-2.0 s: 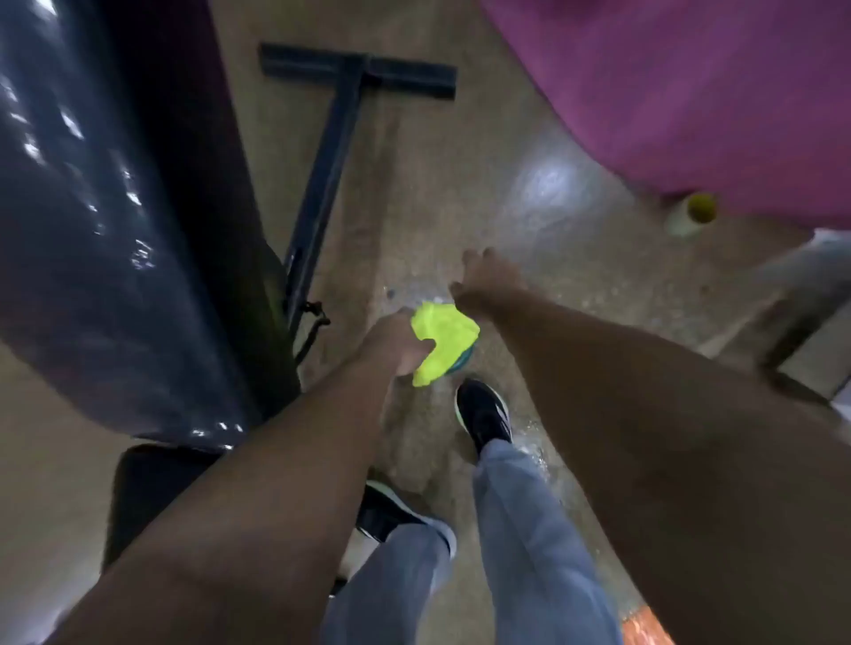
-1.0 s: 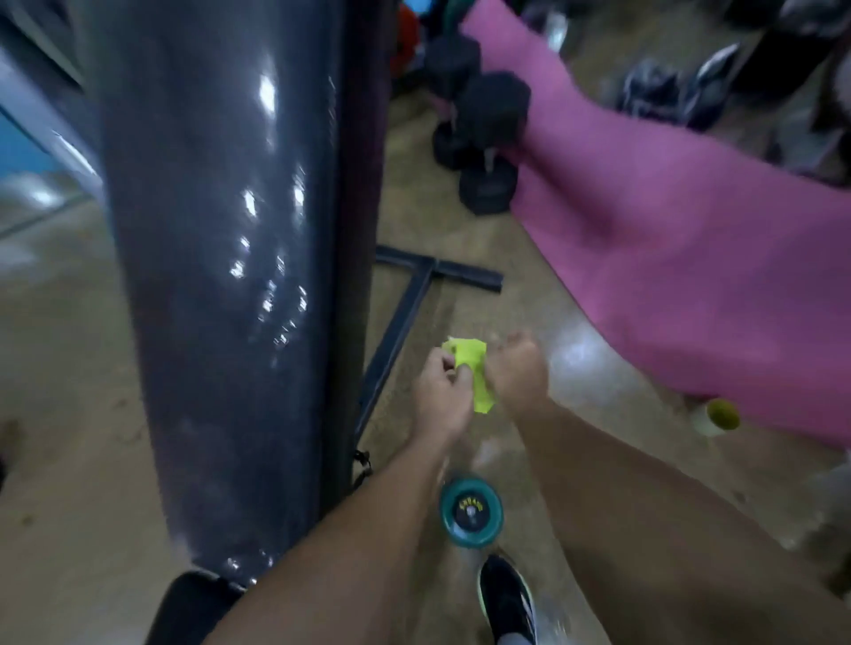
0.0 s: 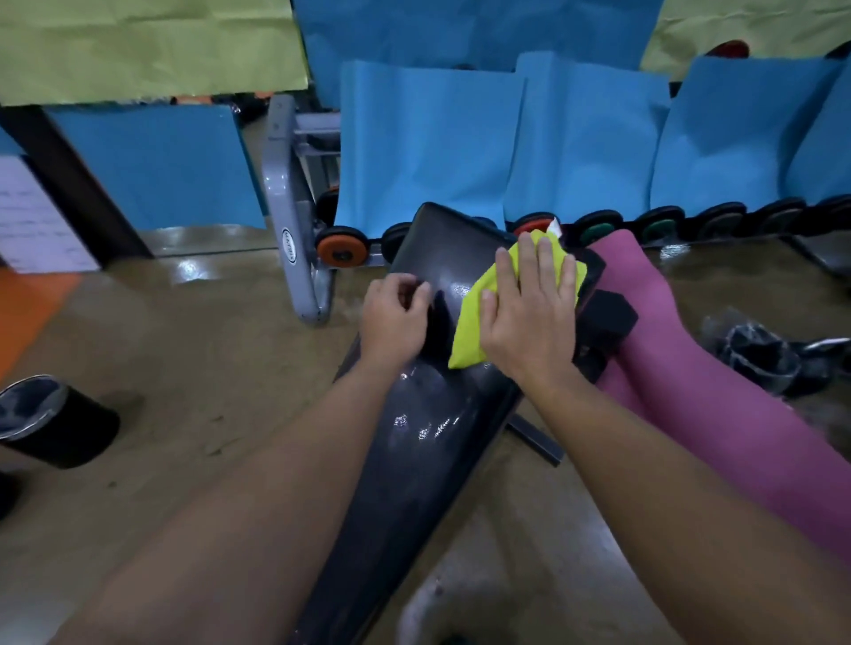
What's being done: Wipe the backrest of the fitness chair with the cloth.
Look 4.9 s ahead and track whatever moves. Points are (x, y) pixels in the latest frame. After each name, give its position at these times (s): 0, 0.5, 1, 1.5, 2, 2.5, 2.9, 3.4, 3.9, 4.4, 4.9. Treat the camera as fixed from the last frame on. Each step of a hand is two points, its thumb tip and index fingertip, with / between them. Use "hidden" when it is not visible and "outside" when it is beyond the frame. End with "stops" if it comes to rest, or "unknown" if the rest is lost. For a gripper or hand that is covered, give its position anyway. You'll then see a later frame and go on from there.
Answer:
yellow cloth: (516, 298) (527, 297) (504, 285) (500, 287) (480, 266) (467, 271) (480, 276) (476, 260) (447, 252) (422, 262) (446, 267)
left hand: (428, 285)/(421, 286) (405, 283)/(403, 301) (387, 279)/(389, 312) (386, 281)/(388, 315) (385, 283)/(387, 314) (386, 284)/(386, 297) (384, 283)/(383, 309) (379, 283)/(381, 316) (379, 284)/(385, 317) (380, 284)/(389, 325) (379, 285)/(387, 317)
right hand: (497, 291)/(513, 255) (505, 302)/(537, 248) (474, 279)/(510, 236) (471, 277)/(505, 234) (456, 246)/(491, 210) (423, 260)/(466, 218) (445, 267)/(473, 225) (445, 240)/(474, 204) (416, 232)/(442, 196) (384, 271)/(400, 229) (411, 270)/(431, 227)

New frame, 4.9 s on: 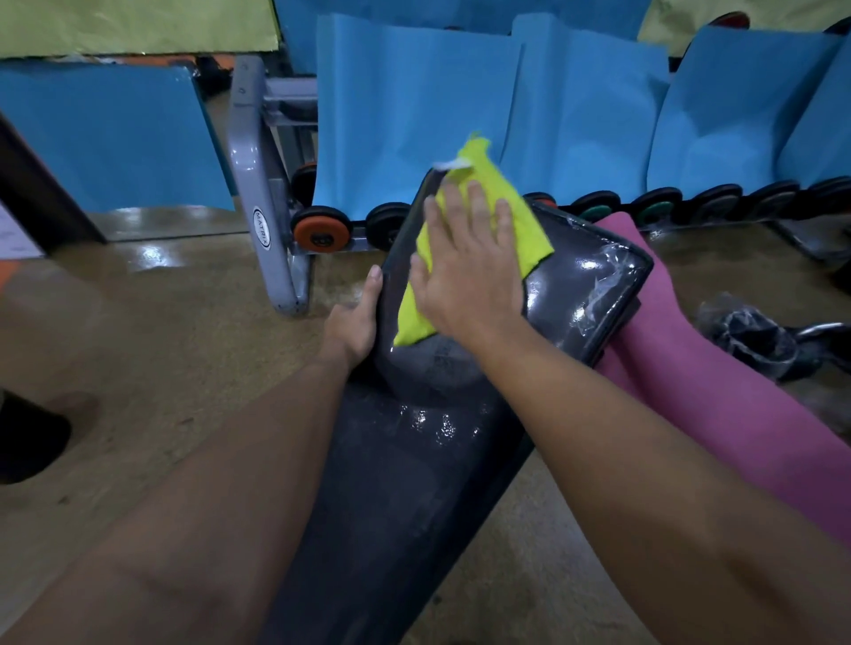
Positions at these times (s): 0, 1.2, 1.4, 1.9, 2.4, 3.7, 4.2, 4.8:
yellow cloth: (469, 243) (542, 277) (525, 306) (553, 287) (553, 302) (525, 345) (537, 327) (505, 306)
left hand: (378, 269)/(385, 308) (362, 309)/(366, 324) (364, 311)/(373, 333) (359, 315)/(367, 355) (355, 316)/(370, 345) (353, 319)/(370, 348) (350, 318)/(366, 337) (351, 320)/(365, 336)
right hand: (421, 249)/(444, 194) (490, 273)/(528, 218) (472, 311)/(503, 252) (500, 283)/(546, 229) (503, 298)/(552, 246) (476, 354)/(505, 297) (488, 331)/(525, 277) (453, 310)/(491, 255)

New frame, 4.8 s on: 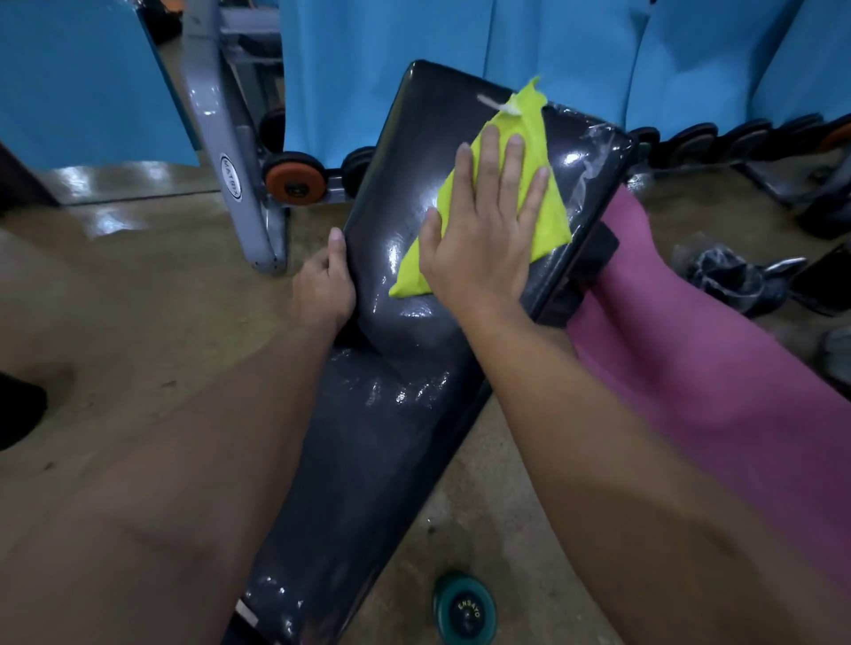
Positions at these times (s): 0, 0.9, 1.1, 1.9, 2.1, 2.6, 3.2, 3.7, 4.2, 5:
yellow cloth: (492, 202) (472, 214) (455, 191) (412, 196) (393, 234) (399, 222) (394, 266) (464, 261) (463, 256) (480, 287)
left hand: (336, 233)/(350, 256) (326, 246)/(340, 257) (326, 281)/(338, 288) (311, 287)/(324, 294) (309, 289)/(322, 297) (305, 291)/(321, 302) (304, 289)/(325, 306) (303, 290)/(322, 308) (303, 295)/(314, 314) (303, 295)/(316, 315)
right hand: (439, 209)/(477, 149) (420, 228)/(442, 166) (400, 204)/(431, 143) (364, 210)/(389, 152) (350, 245)/(365, 193) (355, 236)/(372, 186) (348, 283)/(358, 232) (413, 274)/(448, 214) (407, 274)/(454, 210) (426, 308)/(462, 252)

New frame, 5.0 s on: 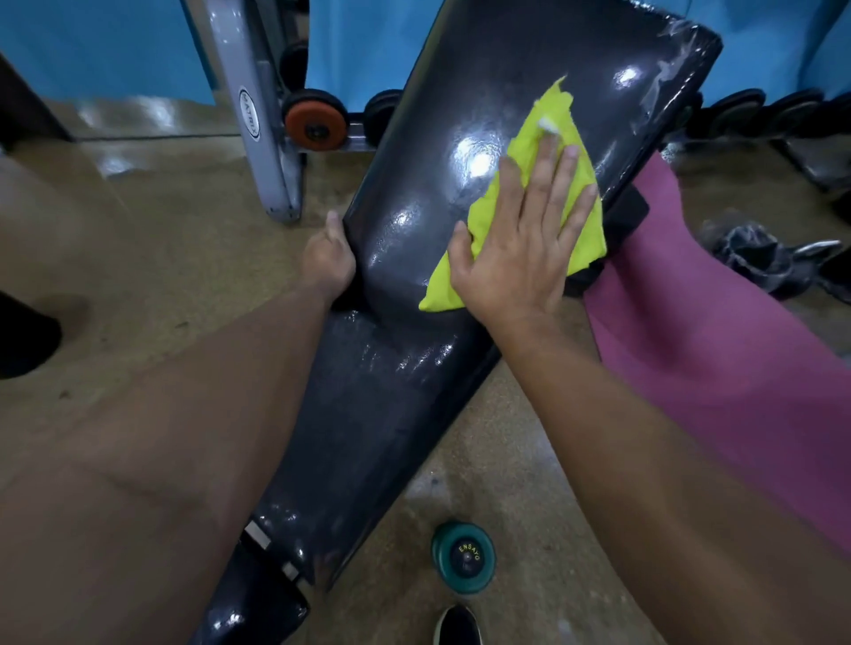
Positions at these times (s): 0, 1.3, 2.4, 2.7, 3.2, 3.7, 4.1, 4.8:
yellow cloth: (527, 206) (498, 209) (461, 216) (425, 219) (433, 188) (452, 177) (464, 228) (461, 225)
left hand: (332, 215)/(342, 242) (332, 218)/(339, 239) (314, 272)/(324, 280) (317, 277)/(324, 283) (316, 275)/(320, 278) stops
right hand: (466, 225)/(510, 167) (449, 224)/(483, 157) (417, 230)/(435, 163) (380, 238)/(394, 171) (386, 206)/(399, 137) (405, 198)/(419, 126) (417, 254)/(433, 185) (416, 244)/(438, 179)

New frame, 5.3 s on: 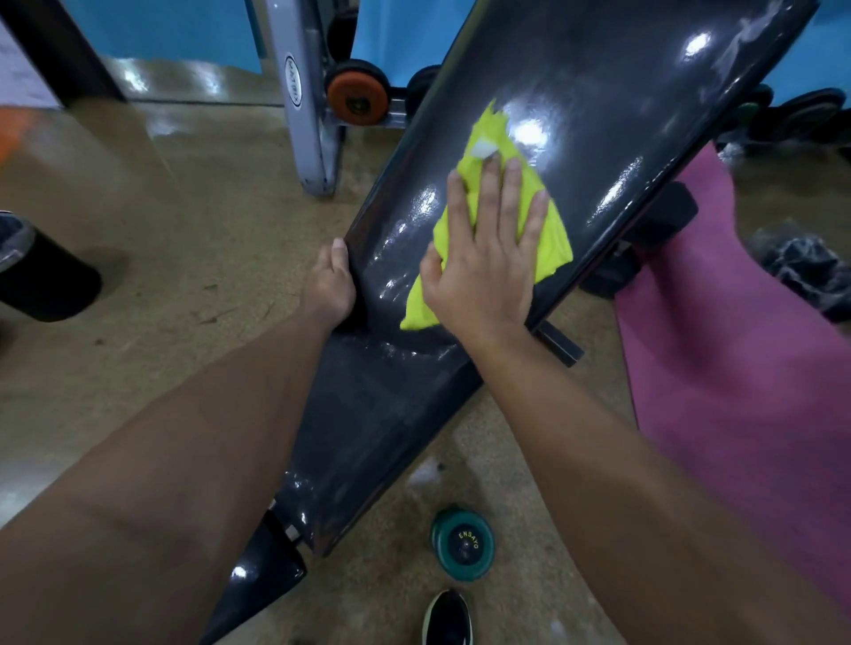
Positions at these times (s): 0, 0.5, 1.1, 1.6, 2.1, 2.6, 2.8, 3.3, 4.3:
yellow cloth: (488, 223) (512, 251) (502, 271) (509, 262) (526, 241) (501, 264) (492, 293) (503, 260) (399, 255)
right hand: (440, 245)/(469, 172) (465, 257)/(506, 193) (456, 275)/(500, 216) (460, 263)/(510, 209) (472, 241)/(534, 186) (448, 266)/(502, 211) (453, 293)/(490, 237) (458, 259)/(507, 204) (354, 253)/(381, 203)

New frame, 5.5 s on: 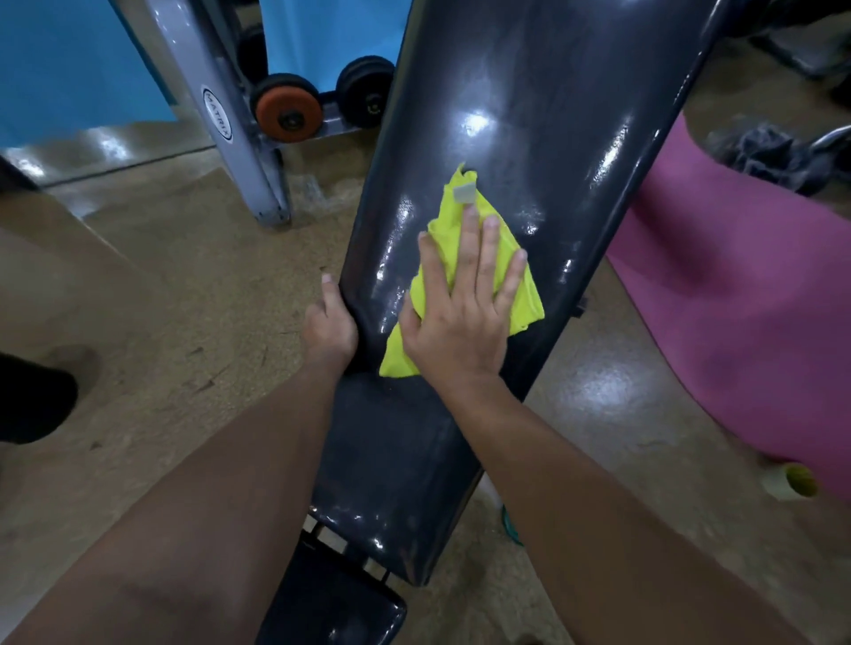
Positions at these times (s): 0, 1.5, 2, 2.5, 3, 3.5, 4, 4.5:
yellow cloth: (461, 282) (498, 269) (481, 287) (496, 302) (496, 338) (510, 306) (496, 286) (446, 314)
left hand: (326, 276)/(334, 304) (322, 288)/(328, 318) (319, 294)/(325, 324) (319, 298)/(320, 326) (329, 305)/(327, 336) (326, 311)/(331, 334) (326, 315)/(331, 336) (330, 332)/(338, 333)
right hand: (422, 286)/(437, 232) (451, 278)/(475, 212) (436, 299)/(455, 236) (453, 311)/(465, 252) (456, 345)/(464, 294) (469, 311)/(493, 257) (450, 297)/(476, 237) (405, 331)/(414, 271)

